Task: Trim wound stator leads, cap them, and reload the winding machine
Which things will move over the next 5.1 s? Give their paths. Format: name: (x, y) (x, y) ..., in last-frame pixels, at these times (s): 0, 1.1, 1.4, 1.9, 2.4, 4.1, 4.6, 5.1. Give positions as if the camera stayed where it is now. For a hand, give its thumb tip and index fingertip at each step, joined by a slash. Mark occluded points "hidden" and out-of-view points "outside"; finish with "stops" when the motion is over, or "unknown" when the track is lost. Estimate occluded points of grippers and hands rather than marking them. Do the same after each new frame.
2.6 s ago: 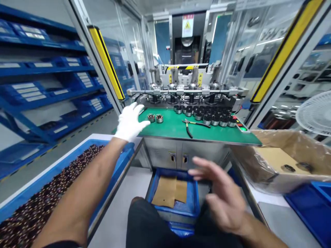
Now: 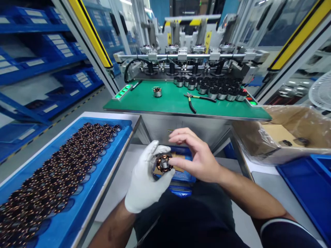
copper-wound stator: (164, 163) (158, 165) (154, 165) (158, 170) hidden (164, 164) (158, 173) (152, 172)
left hand: (169, 167)/(157, 143) (167, 165)/(163, 154) (165, 168)/(160, 158) (167, 175)/(164, 161) unknown
right hand: (167, 163)/(169, 148) (165, 157)/(170, 163) (168, 155)/(167, 157) (170, 179)/(166, 164) (167, 178)/(166, 173) (170, 165)/(171, 168) (157, 169)/(159, 171) (150, 161)/(154, 166)

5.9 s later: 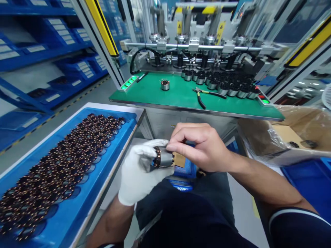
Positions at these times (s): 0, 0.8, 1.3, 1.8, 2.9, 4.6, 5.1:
copper-wound stator: (164, 158) (150, 146) (151, 146) (150, 152) (153, 154) (58, 204) hidden
black and yellow cutting pliers: (204, 95) (202, 98) (187, 168) (177, 170) (178, 170) (196, 93) (194, 91)
left hand: (173, 165)/(165, 148) (159, 152)/(147, 135) (154, 150)/(149, 140) (154, 155)/(149, 145) (159, 159)/(148, 142) (65, 203)/(56, 199) (156, 77)/(156, 78)
right hand: (165, 150)/(169, 154) (194, 107)/(198, 96) (190, 177)/(176, 154) (184, 183)/(167, 157) (187, 186)/(168, 158) (194, 98)/(196, 94) (190, 92)/(191, 93)

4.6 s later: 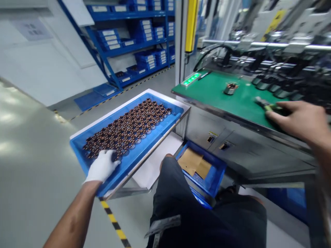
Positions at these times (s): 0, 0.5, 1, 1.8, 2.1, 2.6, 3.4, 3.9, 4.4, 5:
copper-wound stator: (231, 88) (231, 88) (234, 85) (225, 153) (218, 152) (218, 150) (214, 161) (211, 164) (209, 159) (207, 166)
left hand: (119, 158)/(114, 152) (229, 79)/(226, 80) (249, 97)/(241, 93) (229, 164)/(250, 159) (226, 162)/(242, 158) (236, 166)/(232, 151) (228, 171)/(231, 146) (224, 173)/(228, 147) (224, 170)/(229, 152) (225, 174)/(233, 165)
right hand: (264, 113)/(268, 108) (263, 104)/(261, 106) (265, 98)/(267, 103) (261, 177)/(263, 179) (253, 189)/(241, 181) (231, 187)/(226, 184) (257, 163)/(248, 170) (262, 160)/(260, 165) (248, 170)/(249, 179) (257, 170)/(254, 172)

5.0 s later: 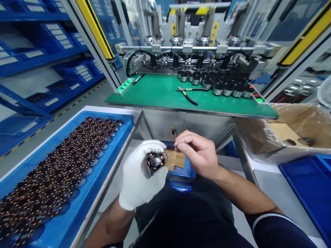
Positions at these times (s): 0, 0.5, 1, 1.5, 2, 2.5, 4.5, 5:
copper-wound stator: (156, 161) (157, 165) (163, 169) (156, 163) (161, 160) (162, 173) (166, 157) (168, 162)
right hand: (173, 148)/(172, 151) (173, 171)/(171, 167) (167, 183)/(167, 180) (170, 169)/(166, 171) (172, 158)/(172, 162) (170, 164)/(170, 165) (164, 142)/(169, 147) (167, 151)/(173, 155)

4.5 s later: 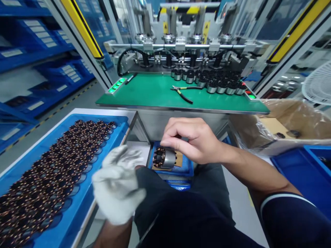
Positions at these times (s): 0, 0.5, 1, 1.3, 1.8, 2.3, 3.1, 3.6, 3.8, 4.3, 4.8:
copper-wound stator: (164, 158) (166, 164) (159, 163) (151, 153) (149, 148) (148, 148) (129, 155) (135, 155) (140, 156) (142, 158) (143, 156)
black and yellow cutting pliers: (183, 92) (183, 92) (183, 92) (183, 92) (183, 92) (183, 92) (182, 92) (185, 147) (181, 172) (174, 177) (179, 173)
right hand: (161, 143)/(168, 148) (166, 152)/(171, 156) (161, 154)/(164, 157) (154, 172)/(158, 161) (162, 168)/(163, 165) (164, 151)/(167, 154) (174, 100)/(182, 91) (189, 155)/(179, 137) (186, 189)/(173, 161) (185, 191)/(165, 167) (190, 191)/(171, 161)

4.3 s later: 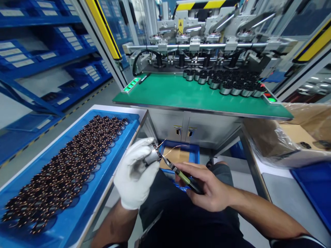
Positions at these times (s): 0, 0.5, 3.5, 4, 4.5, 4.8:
black and yellow cutting pliers: (182, 176) (187, 173) (178, 85) stops
bare steel stator core: (305, 145) (305, 145) (305, 145) (305, 145) outside (314, 158)
left hand: (157, 160)/(149, 151) (161, 161)/(145, 144) unknown
right hand: (191, 192)/(173, 166) (196, 193)/(179, 161) outside outside/(330, 206) outside outside

